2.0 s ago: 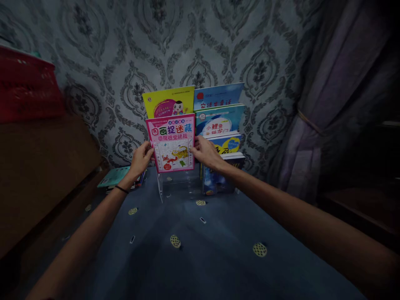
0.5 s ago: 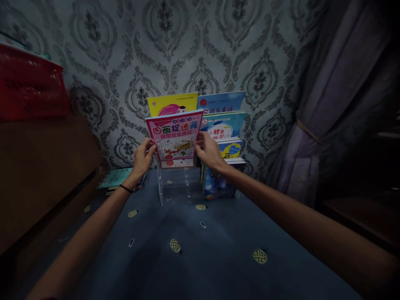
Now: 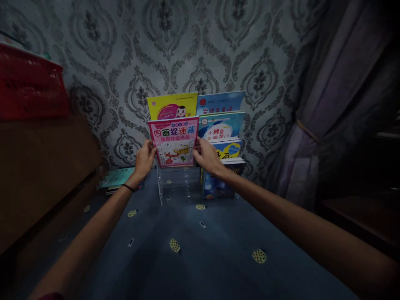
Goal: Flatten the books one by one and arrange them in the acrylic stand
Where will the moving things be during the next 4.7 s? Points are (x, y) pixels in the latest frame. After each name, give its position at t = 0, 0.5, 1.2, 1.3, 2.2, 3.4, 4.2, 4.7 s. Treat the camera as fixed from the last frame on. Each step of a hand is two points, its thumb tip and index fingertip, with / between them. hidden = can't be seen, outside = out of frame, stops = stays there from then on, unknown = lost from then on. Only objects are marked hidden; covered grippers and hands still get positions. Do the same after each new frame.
left hand: (156, 149)/(154, 146) (157, 150)/(157, 148) (158, 143)/(157, 146) (158, 143)/(158, 146) (160, 149)/(157, 146) (158, 150)/(161, 147) (157, 153)/(160, 150) (152, 177)/(157, 174)

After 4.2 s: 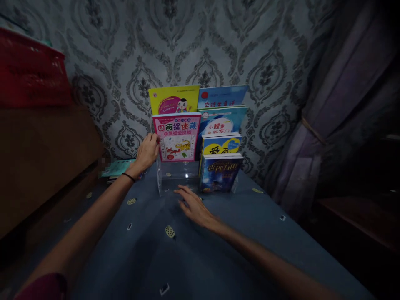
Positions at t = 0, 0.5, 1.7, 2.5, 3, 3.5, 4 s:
teal and white Journey to the West book: (118, 167) (118, 167) (128, 160) (117, 220) (132, 248) (140, 247) (136, 243)
left hand: (157, 144)/(161, 141) (152, 167)/(157, 165) (128, 165)/(126, 166) (127, 244)/(131, 230) (163, 275)/(163, 254) (143, 223)/(145, 209) (112, 226)/(115, 217)
right hand: (181, 201)/(173, 191) (168, 218)/(160, 210) (163, 225)/(154, 222) (160, 228)/(153, 213) (160, 241)/(149, 236) (165, 231)/(159, 218) (161, 230)/(159, 217)

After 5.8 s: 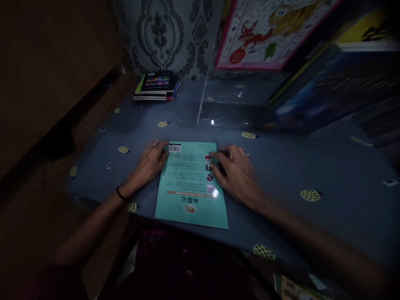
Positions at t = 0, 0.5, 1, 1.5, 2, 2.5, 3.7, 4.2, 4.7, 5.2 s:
teal and white Journey to the West book: (191, 181) (193, 181) (195, 179) (195, 179) (195, 179) (195, 179) (186, 162) stops
left hand: (167, 150)/(170, 144) (166, 150)/(170, 143) (171, 151)/(177, 145) (198, 146)/(215, 144) (204, 152)/(218, 150) (207, 173)/(223, 172) (221, 182)/(226, 172) (199, 193)/(215, 191) (166, 204)/(184, 199) (162, 177)/(193, 180)
right hand: (209, 162)/(205, 154) (169, 156)/(164, 146) (202, 157)/(193, 147) (228, 139)/(217, 133) (226, 142)/(215, 135) (219, 146)/(211, 140) (220, 145)/(212, 143) (215, 148)/(211, 146) (215, 151)/(207, 148) (215, 153)/(204, 150)

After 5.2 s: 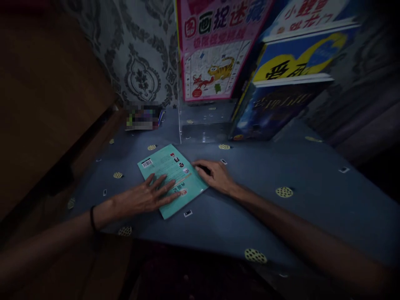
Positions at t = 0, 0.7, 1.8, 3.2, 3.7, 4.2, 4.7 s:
teal and white Journey to the West book: (172, 178) (168, 186) (166, 191) (169, 188) (163, 185) (161, 186) (162, 189)
left hand: (153, 196)/(180, 194) (154, 153)/(153, 161) (163, 165)/(173, 157) (195, 175)/(196, 167) (188, 175)/(190, 166) (188, 187)/(190, 172) (153, 233)/(162, 210)
right hand: (196, 167)/(188, 166) (214, 138)/(197, 154) (201, 162)/(193, 163) (205, 156)/(197, 150) (204, 157)/(195, 153) (195, 167)/(187, 163) (171, 200)/(163, 200)

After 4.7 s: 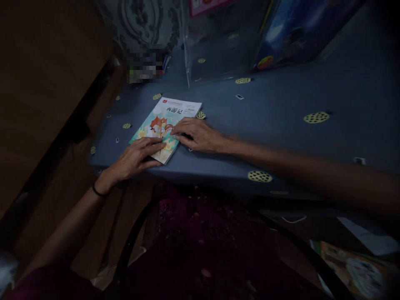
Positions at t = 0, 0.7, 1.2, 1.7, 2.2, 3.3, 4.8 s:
teal and white Journey to the West book: (166, 127) (161, 131) (153, 120) (157, 115) (158, 113) (156, 121) (159, 121)
left hand: (160, 164)/(167, 146) (158, 160)/(164, 151) (168, 141)/(169, 135) (168, 130)/(171, 132) (168, 137)/(179, 131) (173, 102)/(177, 96) (139, 107)/(139, 108)
right hand: (176, 137)/(169, 139) (172, 158)/(163, 157) (176, 129)/(170, 134) (180, 124)/(172, 126) (182, 122)/(173, 124) (188, 144)/(179, 142) (161, 116)/(164, 106)

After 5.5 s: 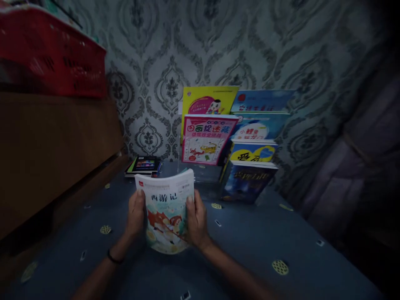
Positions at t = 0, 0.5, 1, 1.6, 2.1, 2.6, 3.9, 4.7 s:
teal and white Journey to the West book: (166, 212) (172, 224) (169, 214) (175, 211) (186, 203) (214, 129) (212, 135) (217, 135)
right hand: (187, 196)/(179, 194) (196, 222)/(190, 205) (201, 213)/(187, 209) (199, 204)/(194, 211) (212, 200)/(201, 199) (242, 137)/(235, 133) (240, 133)/(236, 127) (243, 135)/(237, 129)

